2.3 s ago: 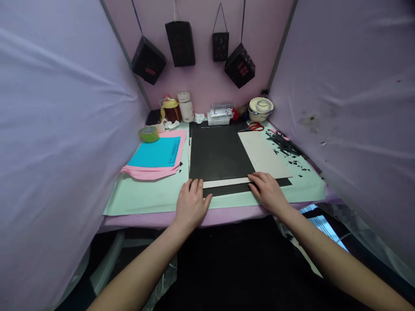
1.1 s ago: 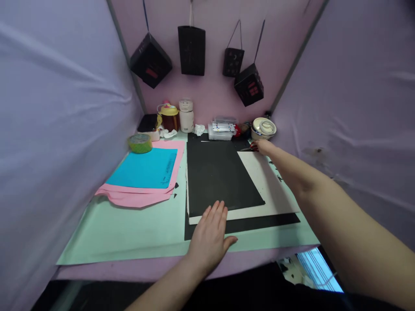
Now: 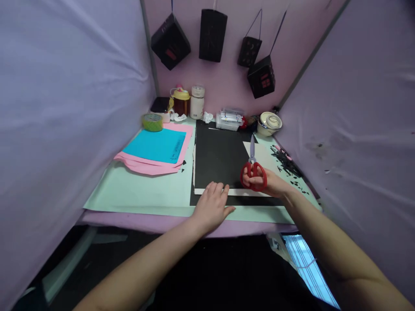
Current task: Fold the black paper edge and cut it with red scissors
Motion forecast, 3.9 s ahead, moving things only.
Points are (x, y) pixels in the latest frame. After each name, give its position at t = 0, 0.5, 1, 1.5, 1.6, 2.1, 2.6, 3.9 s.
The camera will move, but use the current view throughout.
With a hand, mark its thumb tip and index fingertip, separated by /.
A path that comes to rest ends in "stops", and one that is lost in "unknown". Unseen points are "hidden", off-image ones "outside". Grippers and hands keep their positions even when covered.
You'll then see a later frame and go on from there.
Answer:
red-handled scissors: (253, 166) (234, 171) (245, 173) (268, 174) (270, 174) (258, 172) (245, 174) (249, 175)
left hand: (235, 208)/(228, 186) (235, 208)/(228, 186) (235, 207)/(228, 186) (235, 206)/(228, 186) (235, 206)/(229, 187) (243, 211)/(237, 186) (227, 216)/(222, 189) (227, 215)/(221, 189)
right hand: (250, 181)/(247, 174) (229, 178)/(234, 181) (238, 178)/(243, 185) (261, 179)/(265, 188) (264, 179)/(268, 188) (252, 176)/(255, 186) (240, 179)/(245, 188) (244, 179)/(248, 190)

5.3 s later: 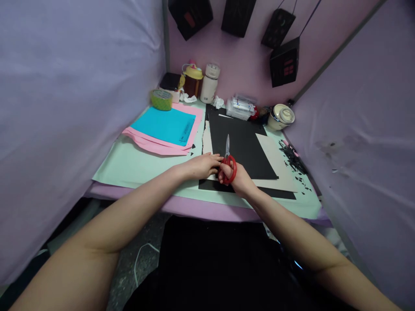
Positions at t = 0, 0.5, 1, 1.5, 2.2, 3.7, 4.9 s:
red-handled scissors: (228, 161) (231, 162) (264, 164) (243, 162) (228, 161) (289, 164) (292, 165)
left hand: (217, 170)/(226, 171) (213, 166)/(225, 151) (213, 166)/(224, 153) (214, 167)/(225, 154) (213, 166)/(223, 158) stops
right hand: (220, 164)/(221, 172) (223, 166)/(224, 173) (256, 167)/(257, 178) (237, 166)/(239, 176) (220, 166)/(221, 174) (280, 168)/(282, 176) (283, 168)/(284, 177)

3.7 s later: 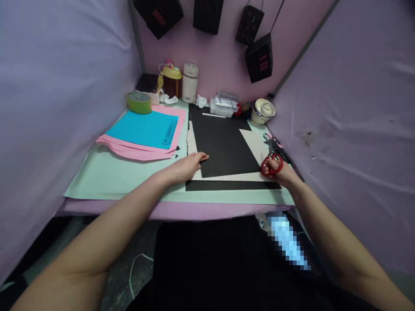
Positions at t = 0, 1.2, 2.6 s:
red-handled scissors: (272, 157) (275, 158) (261, 135)
left hand: (200, 166)/(208, 159) (209, 175)/(210, 158) (207, 175)/(208, 156)
right hand: (265, 161)/(267, 169) (267, 162)/(269, 170) (259, 137)/(262, 139)

